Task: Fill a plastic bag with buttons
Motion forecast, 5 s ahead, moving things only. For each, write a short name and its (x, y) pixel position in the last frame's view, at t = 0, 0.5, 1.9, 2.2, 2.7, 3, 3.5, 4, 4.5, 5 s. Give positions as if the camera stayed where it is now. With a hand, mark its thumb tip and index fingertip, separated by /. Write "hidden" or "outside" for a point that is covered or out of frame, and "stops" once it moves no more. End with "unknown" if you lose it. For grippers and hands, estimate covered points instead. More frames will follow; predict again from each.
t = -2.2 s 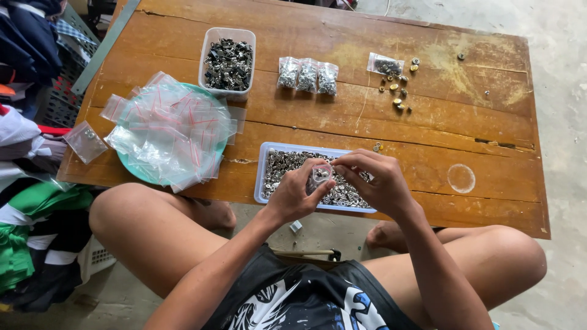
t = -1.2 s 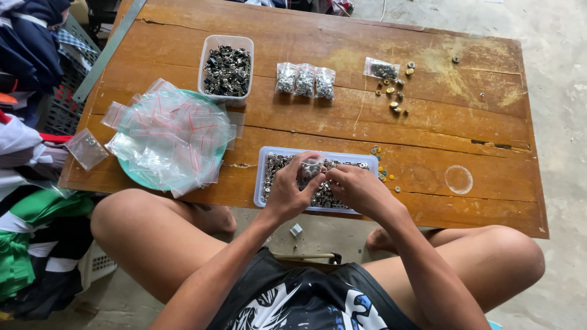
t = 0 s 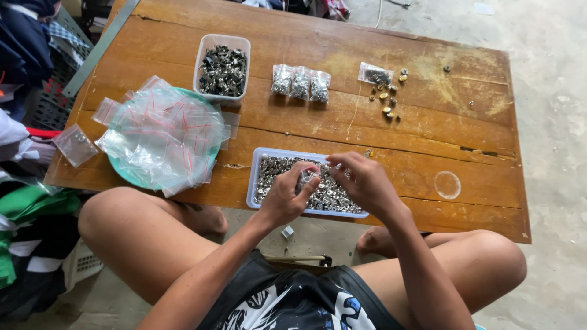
small zip bag full of silver buttons: (307, 180) (308, 183) (313, 191) (313, 190) (313, 184) (320, 183) stops
left hand: (321, 182)/(319, 175) (326, 185)/(320, 178) (331, 199)/(325, 186) (333, 196)/(325, 189) (325, 195)/(324, 180) (328, 195)/(330, 175) (330, 195)/(331, 180) (334, 202)/(333, 181) (327, 200)/(325, 188) (328, 195)/(325, 186)
right hand: (333, 173)/(326, 163) (325, 192)/(325, 192) (321, 183)/(315, 181) (322, 183)/(318, 181) (324, 186)/(313, 180) (332, 181)/(324, 176) (331, 181)/(325, 178) (335, 183)/(326, 178) stops

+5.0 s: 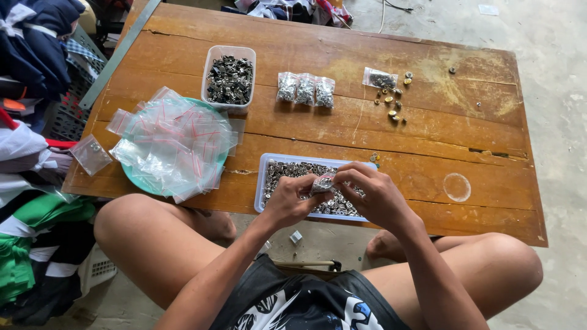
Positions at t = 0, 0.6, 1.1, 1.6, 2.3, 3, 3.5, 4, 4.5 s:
small zip bag full of silver buttons: (322, 184) (323, 184) (324, 187) (327, 185) (318, 190) (369, 93) (361, 79) (350, 84) (350, 84)
small zip bag of dark buttons: (380, 79) (380, 79) (380, 79) (380, 79) (380, 79) (380, 79) (380, 79) (397, 71) (404, 70)
bunch of loose brass buttons: (393, 104) (393, 104) (393, 104) (393, 104) (393, 104) (393, 104) (393, 104) (412, 93) (421, 88)
left hand: (332, 196)/(329, 188) (334, 193)/(331, 184) (332, 204)/(332, 190) (332, 199)/(333, 187) (333, 204)/(334, 188) (327, 187)/(330, 168) (328, 187)/(329, 170) stops
right hand: (339, 185)/(331, 181) (340, 184)/(333, 182) (344, 182)/(336, 181) (343, 184)/(336, 180) (331, 189)/(325, 188) (370, 91)/(369, 82) (356, 88)/(358, 81) (380, 95)/(378, 81) (403, 85)/(401, 74)

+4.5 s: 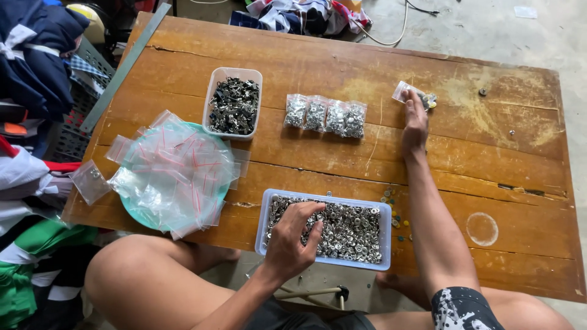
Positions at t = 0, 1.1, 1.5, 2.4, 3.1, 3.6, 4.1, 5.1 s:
clear zip bag with red seal: hidden hidden hidden (171, 148) (305, 209) (309, 195) (309, 205) (328, 217)
bunch of loose brass buttons: (428, 115) (414, 133) stops
left hand: (320, 224)/(322, 206) (273, 200)/(278, 175) (216, 173)/(188, 155) (168, 156)/(174, 146) (304, 203)/(303, 192) (315, 213)/(324, 214) (310, 210)/(302, 167) (331, 243)/(331, 203)
right hand: (411, 102)/(410, 89) (327, 204)/(320, 196) (328, 224)/(323, 219) (327, 223)/(321, 218) (323, 224)/(314, 218) (326, 213)/(321, 202) (325, 216)/(325, 210) (320, 212)/(327, 211)

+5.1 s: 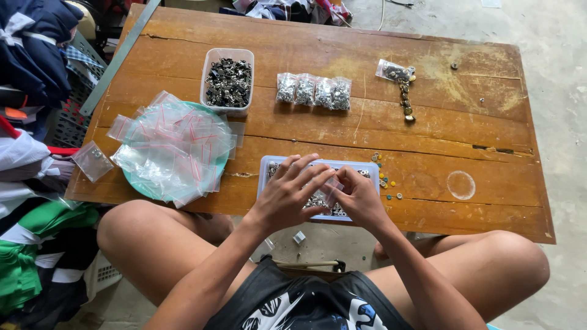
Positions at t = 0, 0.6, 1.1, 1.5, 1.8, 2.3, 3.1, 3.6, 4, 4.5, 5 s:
clear zip bag with red seal: (329, 189) (323, 192) (311, 179) (302, 171) (305, 171) (308, 179) (311, 181) (306, 176) stops
left hand: (334, 211)/(333, 173) (333, 210)/(334, 183) (319, 193)/(321, 165) (315, 185)/(313, 153) (317, 183)/(316, 157) (315, 192)/(317, 163) (321, 194)/(321, 165) (319, 187)/(316, 159) (322, 193)/(314, 161) stops
right hand: (322, 187)/(328, 186) (320, 195)/(324, 189) (336, 180)/(328, 168) (313, 194)/(310, 185) (329, 189)/(322, 185) (338, 183)/(329, 174) (330, 185)/(325, 176) (332, 177)/(327, 171) (327, 191)/(325, 190) (330, 186)/(322, 183) (332, 186)/(324, 184)

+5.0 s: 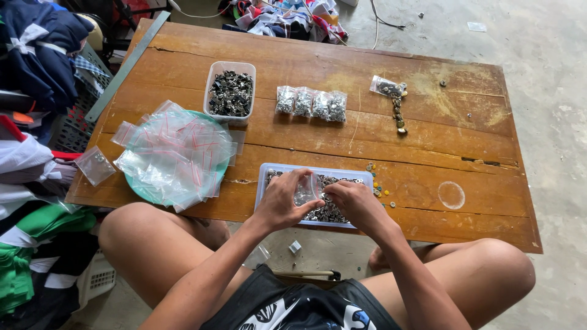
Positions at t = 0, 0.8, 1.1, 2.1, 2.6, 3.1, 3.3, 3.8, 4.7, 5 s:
right hand: (331, 197)/(324, 194) (328, 188)/(324, 180) (327, 196)/(323, 181) (331, 192)/(322, 189) (332, 185)/(328, 180) (330, 187)/(327, 183) (333, 186)/(328, 179) (330, 189)/(326, 172) (326, 197)/(323, 195) (329, 197)/(324, 195)

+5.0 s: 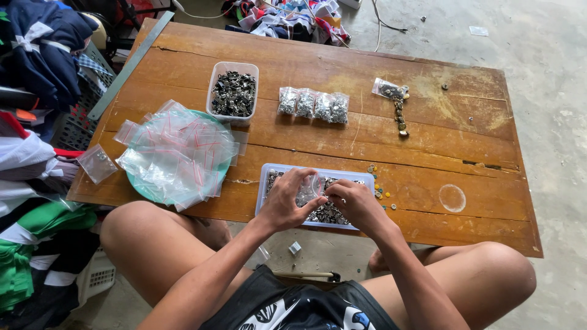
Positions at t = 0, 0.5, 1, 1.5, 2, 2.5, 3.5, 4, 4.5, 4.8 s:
clear zip bag with red seal: (311, 189) (311, 190) (314, 193) (315, 195) (314, 194) (315, 202) (315, 201) (314, 199) (310, 192) (309, 191)
left hand: (325, 201)/(317, 173) (325, 203)/(319, 176) (327, 206)/(322, 177) (328, 207)/(324, 180) (328, 207)/(324, 180) (329, 212)/(329, 183) (325, 215)/(327, 186) (327, 211)/(331, 186) (325, 205)/(322, 181) (322, 203)/(321, 178)
right hand: (332, 199)/(326, 197) (331, 198)/(325, 195) (334, 188)/(334, 179) (333, 189)/(328, 182) (334, 189)/(328, 184) (335, 208)/(316, 201) (325, 213)/(311, 205) (325, 210)/(311, 198) (335, 210)/(331, 192) (331, 206)/(328, 202)

